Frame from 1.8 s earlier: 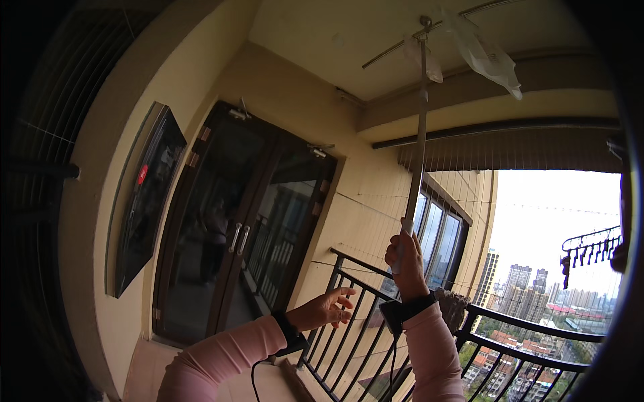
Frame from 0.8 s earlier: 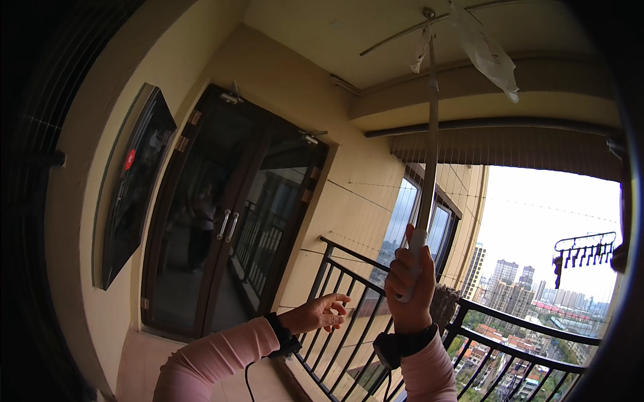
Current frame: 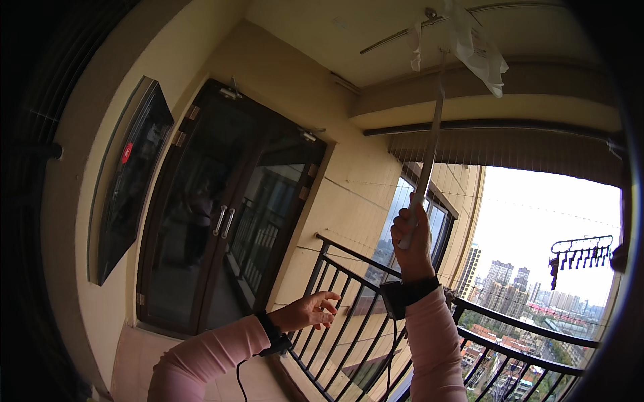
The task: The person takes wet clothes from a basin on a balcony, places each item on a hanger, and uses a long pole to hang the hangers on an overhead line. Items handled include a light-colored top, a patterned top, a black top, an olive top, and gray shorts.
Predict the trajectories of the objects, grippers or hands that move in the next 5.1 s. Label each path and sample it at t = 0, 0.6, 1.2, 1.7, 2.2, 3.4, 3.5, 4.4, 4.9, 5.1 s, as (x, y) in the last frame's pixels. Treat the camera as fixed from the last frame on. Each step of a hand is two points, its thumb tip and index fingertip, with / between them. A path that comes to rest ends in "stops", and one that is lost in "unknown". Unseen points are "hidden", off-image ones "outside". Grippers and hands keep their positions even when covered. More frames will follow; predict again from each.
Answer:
long metal clothes pole: (433, 146) (489, 288) (528, 321) (523, 342) (481, 401) hidden hidden hidden hidden hidden
left hand: (334, 317)/(337, 299) (385, 350)/(391, 340) (465, 391)/(469, 384) outside outside outside outside outside unknown
right hand: (421, 204)/(411, 194) (434, 375)/(438, 372) outside outside outside unknown

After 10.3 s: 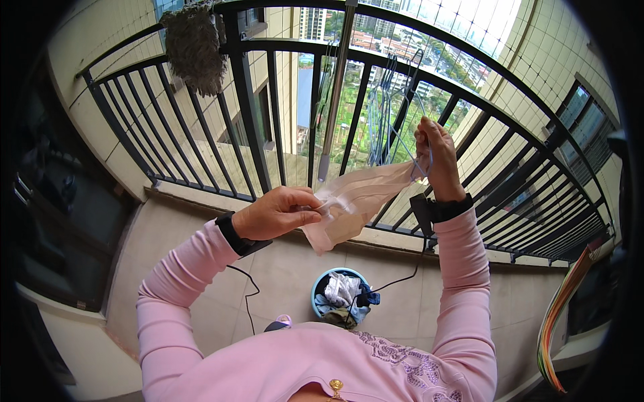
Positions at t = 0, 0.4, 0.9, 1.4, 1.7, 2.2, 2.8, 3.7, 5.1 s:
long metal clothes pole: (340, 70) (340, 70) (340, 70) (340, 70) (340, 70) (340, 70) (340, 70) (340, 70) (352, 25)
pale peach underwear: (357, 203) (367, 289) (315, 284) (236, 271) (242, 259) (219, 252) (224, 231) (240, 230) (187, 206)
blue wire hanger: (411, 126) (422, 203) (372, 200) (247, 160) (257, 177) (242, 154) (254, 165) (248, 169) (183, 151)
left hand: (318, 220)/(322, 217) (342, 288)/(350, 287) (299, 263)/(304, 243) (148, 225)/(161, 216) (136, 234)/(149, 221) (125, 234)/(143, 234) (137, 221)/(150, 225) (142, 231)/(152, 231) (121, 219)/(129, 224)
right hand: (427, 121)/(421, 132) (432, 216)/(426, 222) (343, 214)/(327, 228) (331, 278)/(339, 260) (359, 232)/(370, 230) (324, 237)/(335, 231) (347, 214)/(355, 209) (366, 199)/(374, 191) (333, 80)/(344, 74)

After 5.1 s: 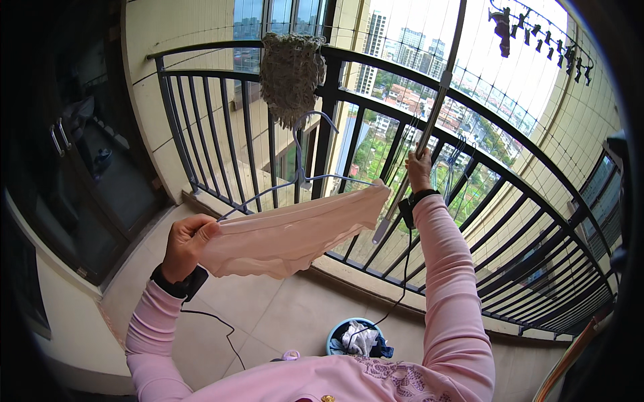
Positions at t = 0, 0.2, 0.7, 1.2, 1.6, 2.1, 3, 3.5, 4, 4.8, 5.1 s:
long metal clothes pole: (438, 106) (452, 99) (467, 140) (434, 235) (509, 297) (562, 374) hidden hidden hidden hidden hidden
pale peach underwear: (292, 233) (290, 221) (310, 151) (388, 123) (547, 258) hidden hidden hidden hidden hidden hidden
blue wire hanger: (302, 183) (303, 163) (344, 89) (437, 67) (604, 203) hidden hidden hidden hidden hidden hidden
left hand: (216, 224)/(218, 231) (218, 205)/(222, 212) (257, 119)/(265, 116) (355, 84)/(360, 83) (557, 201)/(552, 190) unknown
right hand: (410, 150)/(419, 145) (427, 143)/(429, 143) (403, 235)/(405, 224) (388, 340)/(383, 336) (430, 378)/(425, 375) outside unknown

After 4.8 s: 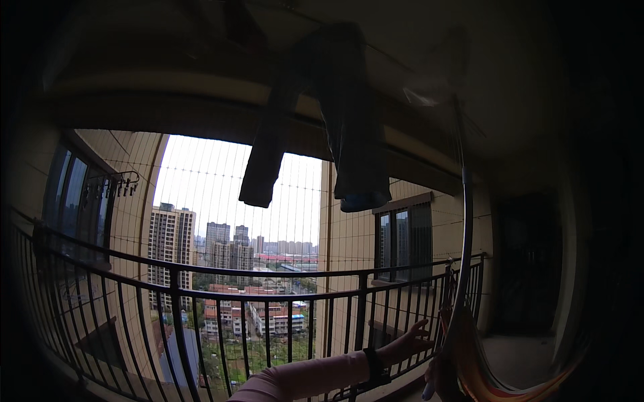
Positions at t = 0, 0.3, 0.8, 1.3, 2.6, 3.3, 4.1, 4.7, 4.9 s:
long metal clothes pole: (467, 231) (447, 218) (434, 197) (419, 176) (410, 237) (277, 328) (199, 272) (201, 284) (205, 300)
pale peach underwear: (438, 70) (457, 74) (451, 80) (427, 73) (389, 105) hidden hidden hidden hidden
left hand: (430, 342)/(428, 320) (426, 351)/(428, 343) (438, 330)/(437, 326) (416, 271)/(401, 263) (394, 313)/(382, 300) (295, 381)/(289, 371) (129, 370)/(130, 367) (114, 355)/(116, 355) (96, 356)/(98, 355)
right hand: (440, 353)/(432, 353) (434, 305)/(429, 304) (430, 257)/(422, 256) (422, 209)/(418, 222) (397, 312)/(394, 308) outside (199, 326)/(200, 331) (197, 333)/(197, 334) (198, 335)/(200, 333)

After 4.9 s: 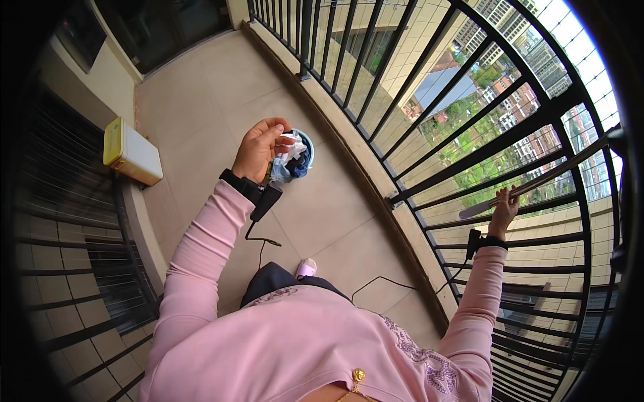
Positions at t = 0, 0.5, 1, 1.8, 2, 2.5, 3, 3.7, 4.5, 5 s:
long metal clothes pole: (563, 167) (537, 154) stops
white patterned top: (293, 149) (293, 149) (293, 149) (290, 145) (292, 136) (269, 90) (265, 68) (223, 48) (223, 14) (222, 12)
left hand: (278, 127)/(286, 124) (229, 121)/(235, 120) (223, 106)/(227, 107) (251, 133)/(253, 134) (254, 134)/(255, 137) (268, 127)/(268, 120) (253, 77)/(260, 73) (192, 60)/(204, 53) outside outside
right hand: (507, 188)/(511, 184) (453, 143)/(455, 134) (294, 135)/(294, 138) (297, 142)/(297, 147) (302, 131)/(301, 135) (271, 90)/(270, 93) (284, 48)/(279, 59) (229, 30)/(230, 29) outside outside

